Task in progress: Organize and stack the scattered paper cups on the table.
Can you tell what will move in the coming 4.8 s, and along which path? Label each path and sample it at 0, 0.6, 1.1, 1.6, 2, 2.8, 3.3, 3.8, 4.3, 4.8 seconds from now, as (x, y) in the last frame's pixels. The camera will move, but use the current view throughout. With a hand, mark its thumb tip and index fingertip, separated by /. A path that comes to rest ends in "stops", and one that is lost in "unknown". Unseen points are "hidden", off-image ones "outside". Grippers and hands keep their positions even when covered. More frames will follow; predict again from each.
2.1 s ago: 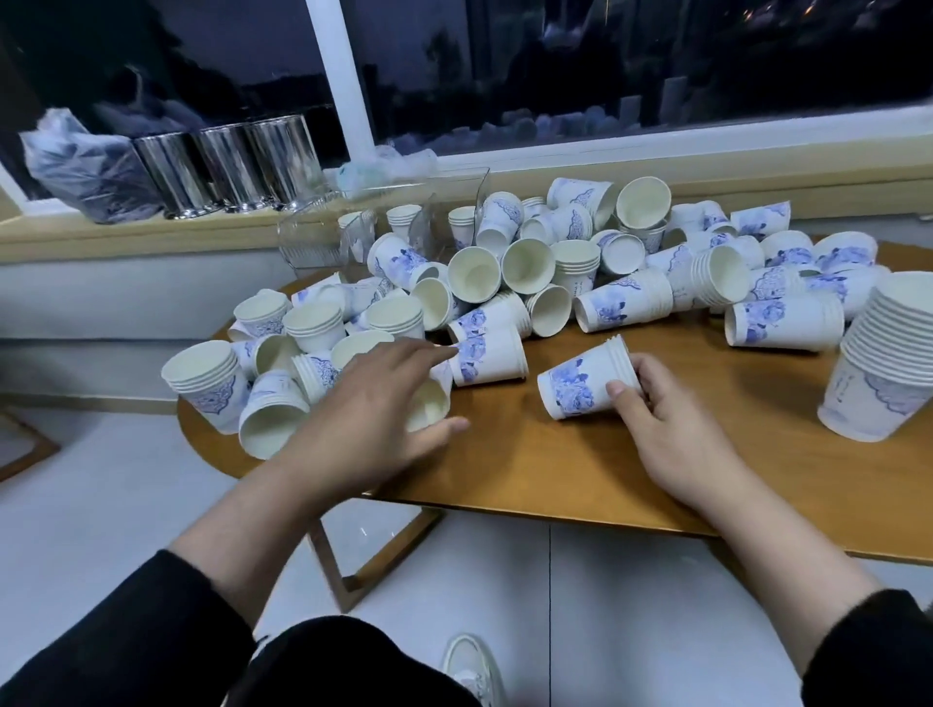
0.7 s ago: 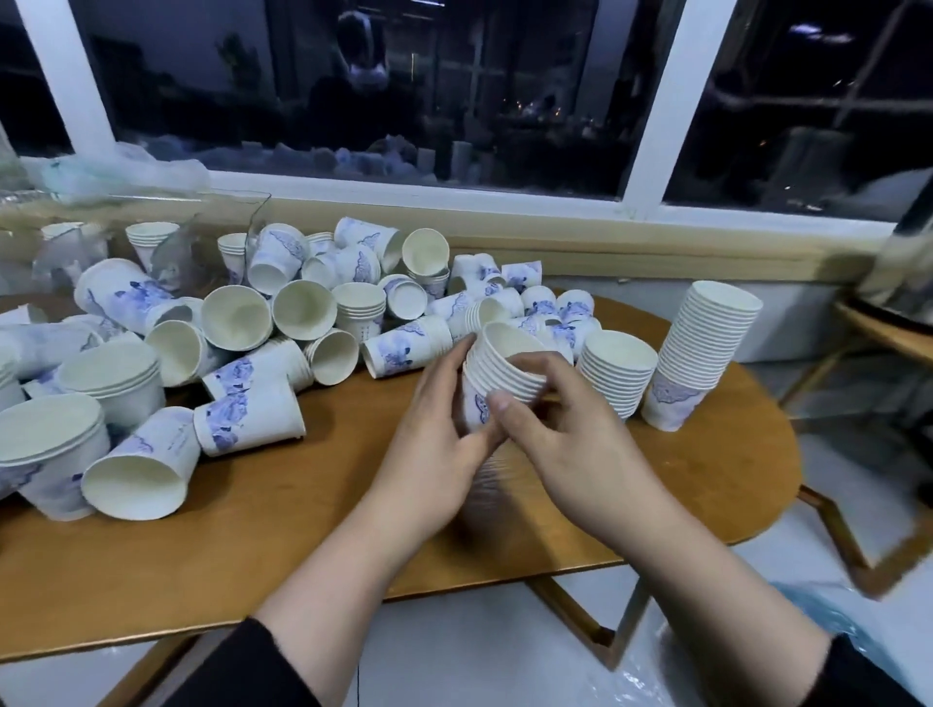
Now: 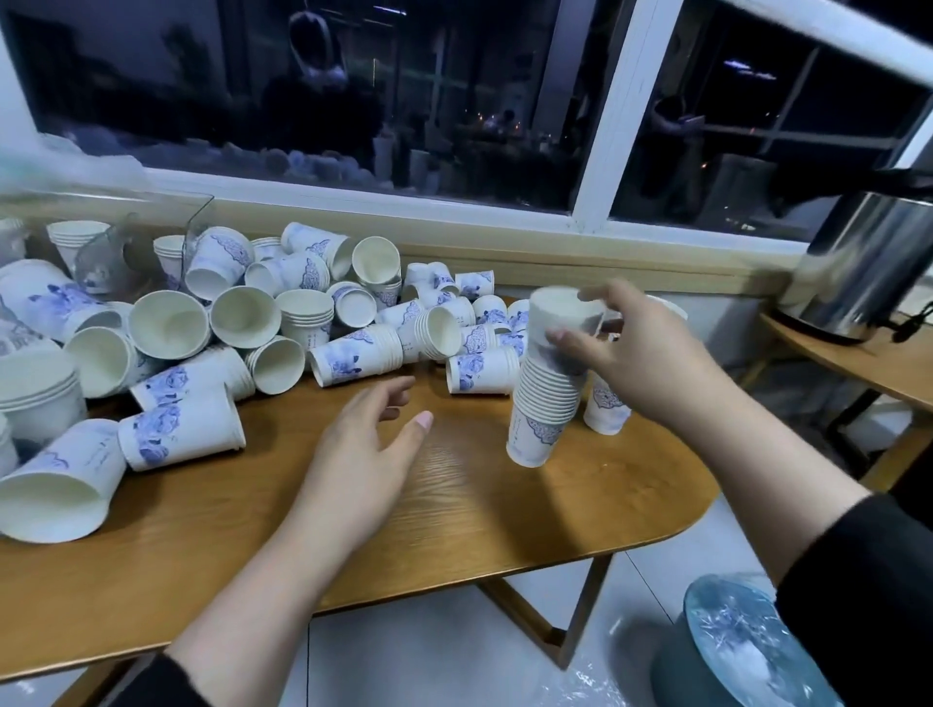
tall stack of paper cups: (542, 408) (565, 377) (577, 363) (564, 378) (564, 378) (564, 378) (564, 378) (564, 378) (564, 378) hidden
nested blue-patterned paper cups: (61, 481) (61, 481) (61, 481) (61, 481) (61, 481) (88, 483) (186, 464) (233, 447) (114, 456) outside
nested blue-flowered paper cups: (182, 429) (182, 429) (182, 429) (182, 429) (182, 429) (246, 419) (287, 436) (303, 425) (125, 423) hidden
left hand: (422, 415)/(415, 378) (566, 438)/(523, 367) (583, 414)/(547, 356) (391, 464)/(380, 431) (118, 466)/(78, 415) (79, 487)/(137, 435) (151, 506)/(198, 417) (266, 484)/(244, 409) (171, 474)/(128, 389) outside
right hand: (553, 326)/(580, 298) (610, 407)/(661, 369) (595, 412)/(628, 371) (470, 461)/(470, 457) (244, 475)/(269, 424) (272, 429)/(267, 436) (315, 451)/(310, 461) (334, 437)/(322, 453) (119, 416)/(115, 396) outside

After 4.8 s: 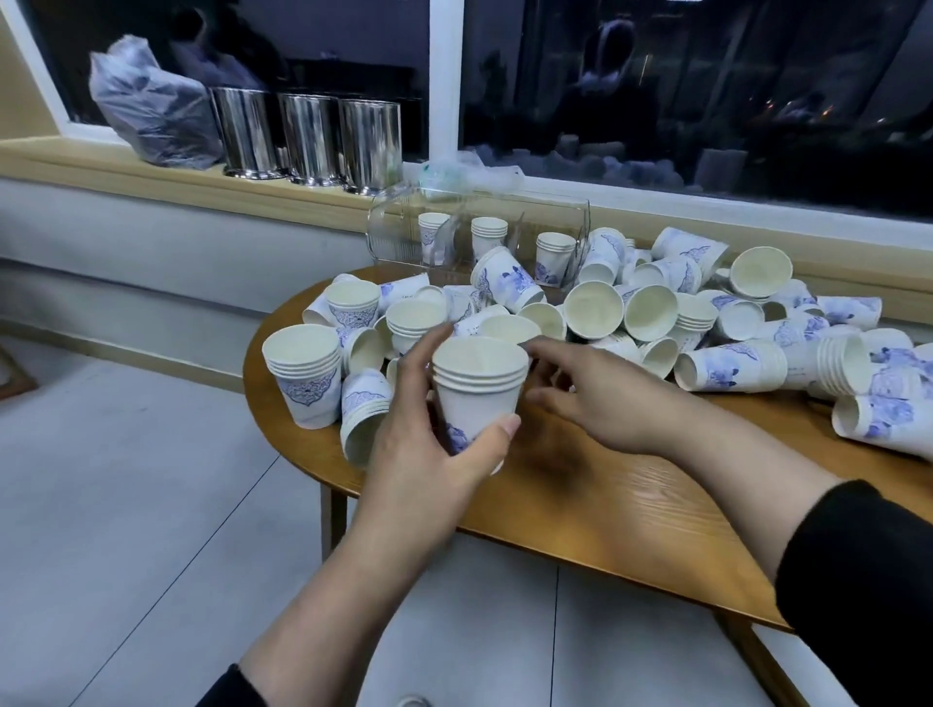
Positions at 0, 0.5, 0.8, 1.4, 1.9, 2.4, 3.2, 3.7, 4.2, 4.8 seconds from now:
nested blue-patterned paper cups: (477, 408) (486, 404) (502, 410) (493, 406) (561, 408) (547, 389) (556, 373) (549, 381) (542, 378) (570, 389)
short stack of blue-patterned paper cups: (530, 344) (598, 283) (512, 361) hidden hidden hidden hidden hidden hidden hidden
short stack of blue-patterned paper cups: (509, 335) (509, 335) (517, 330) (536, 319) (568, 361) hidden hidden hidden hidden hidden
blue-patterned paper cup: (650, 312) (650, 312) (650, 312) (650, 312) (650, 312) (650, 312) (677, 259) (562, 340) hidden hidden
nested blue-patterned paper cups: (593, 309) (593, 309) (593, 309) (593, 309) (593, 309) (593, 309) (593, 309) (593, 309) (615, 279) (608, 326)
left hand: (515, 424)/(457, 325) (520, 437)/(469, 338) (537, 435)/(470, 329) (522, 430)/(471, 339) (587, 442)/(532, 332) (570, 414)/(530, 324) (576, 406)/(542, 316) (567, 417)/(527, 322) (561, 411)/(521, 319) (586, 428)/(544, 324)
right hand: (526, 393)/(505, 365) (629, 288)/(629, 311) (550, 344)/(538, 344) (564, 327)/(562, 322) (639, 346)/(605, 329) (649, 353)/(672, 328) (726, 234)/(707, 238) (632, 263)/(626, 276) (642, 264)/(653, 298) (622, 302)/(660, 336)

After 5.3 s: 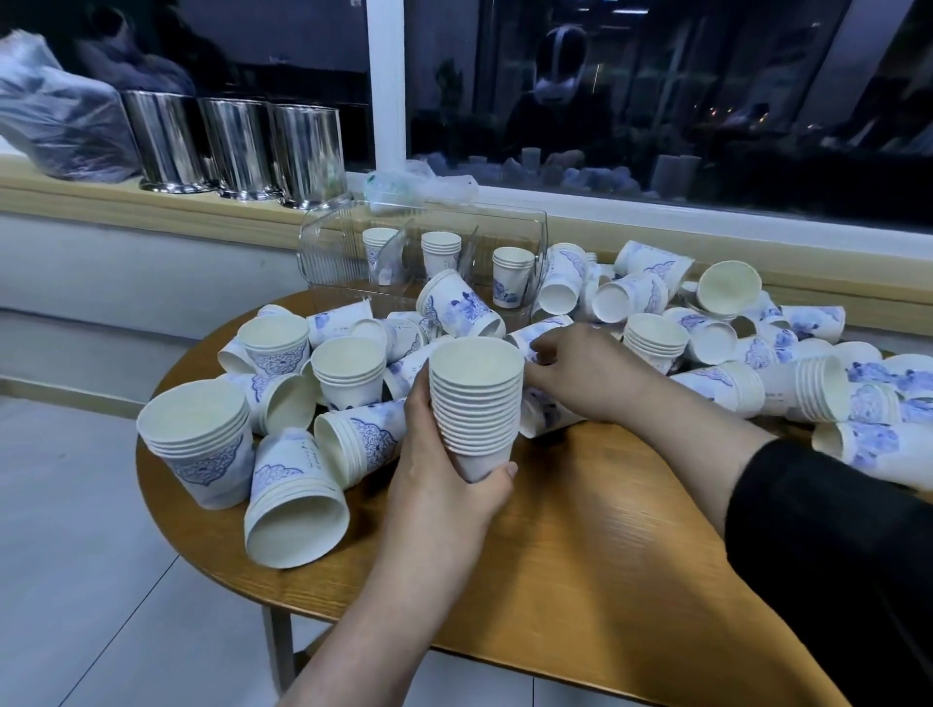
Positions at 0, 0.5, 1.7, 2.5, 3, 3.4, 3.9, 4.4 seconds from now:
nested blue-patterned paper cups: (478, 430) (461, 430) (488, 433) (507, 430) (509, 425) (530, 432) (672, 449) outside
blue-patterned paper cup: (510, 342) (526, 328) (497, 363) hidden hidden hidden hidden hidden
nested blue-flowered paper cups: (547, 411) (547, 411) (564, 412) (524, 347) hidden hidden hidden hidden
blue-patterned paper cup: (625, 393) (625, 393) (625, 393) (604, 383) (606, 371) (603, 266) (659, 333) hidden
left hand: (513, 474)/(440, 362) (498, 470)/(431, 360) (510, 478)/(467, 370) (527, 483)/(484, 371) (528, 480)/(492, 371) (539, 483)/(506, 371) (679, 522)/(635, 404) outside/(899, 471)
right hand: (511, 364)/(545, 378) (550, 306)/(564, 337) (567, 395)/(579, 365) (621, 389)/(611, 384) (642, 369)/(636, 358) (675, 254)/(649, 196) (819, 497)/(796, 458) outside

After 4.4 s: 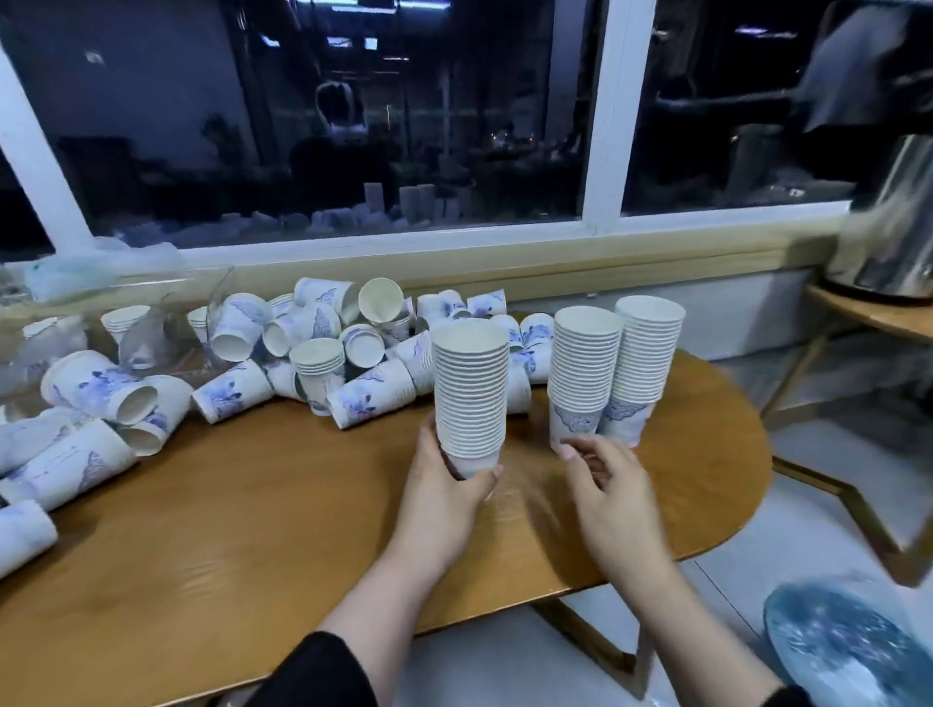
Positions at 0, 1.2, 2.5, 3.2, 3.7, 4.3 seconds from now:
nested blue-patterned paper cups: (471, 408) hidden hidden (442, 394) stops
short stack of blue-patterned paper cups: outside outside outside (219, 487) (174, 474) (145, 474)
short stack of blue-patterned paper cups: hidden hidden (96, 524) (269, 400) (210, 444) hidden
short stack of blue-patterned paper cups: (319, 373) (319, 373) (319, 373) (319, 373) (319, 373) (282, 370)
left hand: (500, 475)/(454, 410) (3, 560)/(5, 511) outside/(2, 562) (266, 510)/(209, 442) (216, 496)/(145, 415) (185, 498)/(108, 421)
right hand: (567, 449)/(559, 440) (205, 590)/(210, 550) (68, 577)/(9, 506) (235, 406)/(274, 372) (281, 449)/(288, 407) (275, 364)/(282, 349)

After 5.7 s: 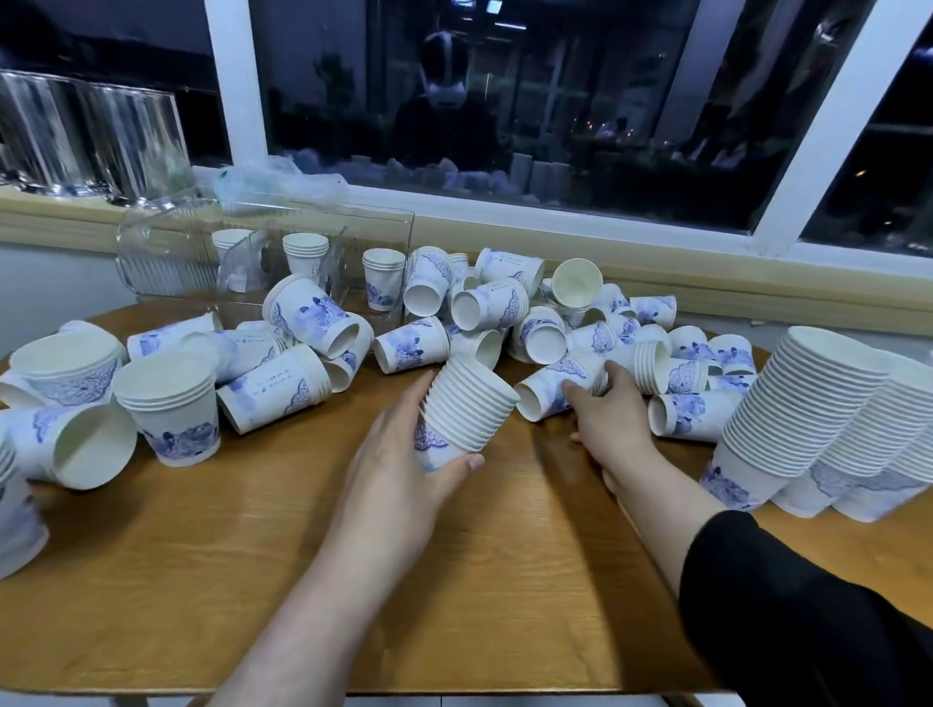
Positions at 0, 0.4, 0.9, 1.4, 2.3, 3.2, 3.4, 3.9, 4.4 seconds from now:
short stack of blue-patterned paper cups: (456, 423) (448, 421) (453, 430) (493, 427) (461, 396) (485, 391) (494, 390) (573, 402) (637, 405)
short stack of blue-flowered paper cups: (561, 385) (547, 395) (496, 376) (527, 393) hidden hidden hidden hidden hidden
short stack of blue-patterned paper cups: (641, 364) (641, 364) (641, 364) (641, 364) (625, 370) (513, 315) hidden hidden hidden
left hand: (475, 461)/(439, 370) (468, 462)/(434, 369) (473, 477)/(440, 376) (496, 478)/(466, 381) (498, 456)/(458, 372) (508, 467)/(480, 382) (515, 472)/(485, 380) (616, 489)/(587, 395) (682, 491)/(657, 406)
right hand: (564, 377)/(604, 358) (564, 391)/(564, 390) (526, 379)/(506, 375) (568, 393)/(551, 384) (627, 376)/(619, 365) (540, 332)/(516, 279) (561, 377)/(558, 314) (665, 466)/(663, 415) (733, 492)/(713, 445)

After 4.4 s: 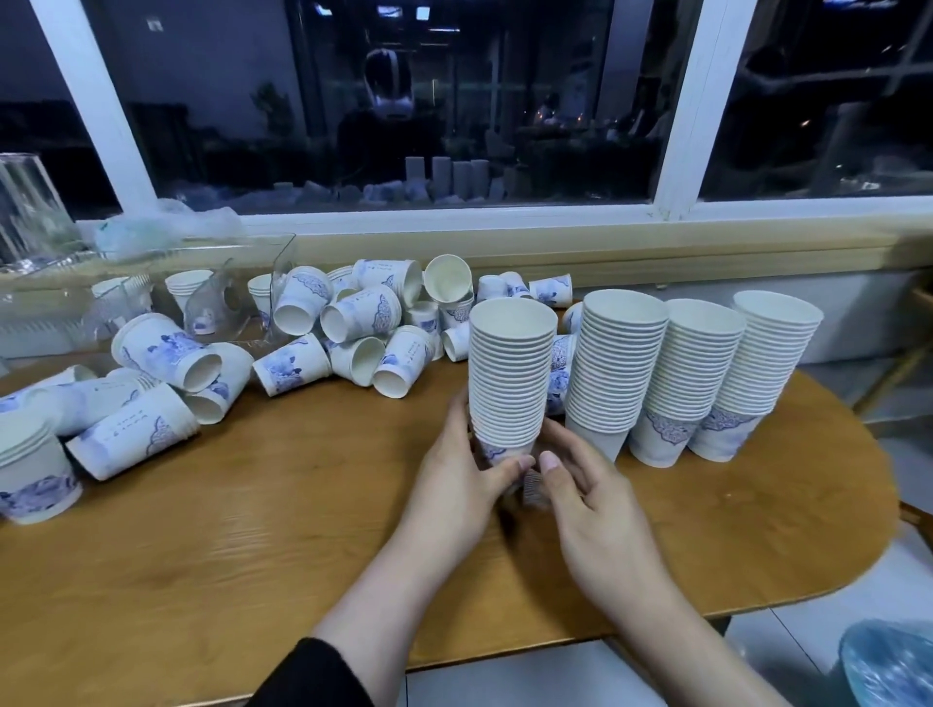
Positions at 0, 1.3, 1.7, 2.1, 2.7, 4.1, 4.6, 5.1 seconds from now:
tall stack of paper cups: (751, 376) (756, 376) (741, 410) hidden hidden hidden hidden hidden
short stack of blue-patterned paper cups: (509, 386) (510, 387) (538, 409) (538, 409) hidden hidden hidden hidden
short stack of blue-flowered paper cups: (29, 466) (29, 466) (29, 466) (29, 466) (21, 464) outside hidden hidden
nested blue-patterned paper cups: (133, 431) (133, 431) (133, 431) (133, 431) hidden outside outside hidden
left hand: (523, 463)/(489, 386) (557, 456)/(514, 396) (441, 465)/(416, 409) outside outside outside outside outside
right hand: (547, 456)/(534, 415) (739, 420)/(781, 385) (549, 491)/(537, 514) (167, 607)/(177, 532) outside outside outside outside

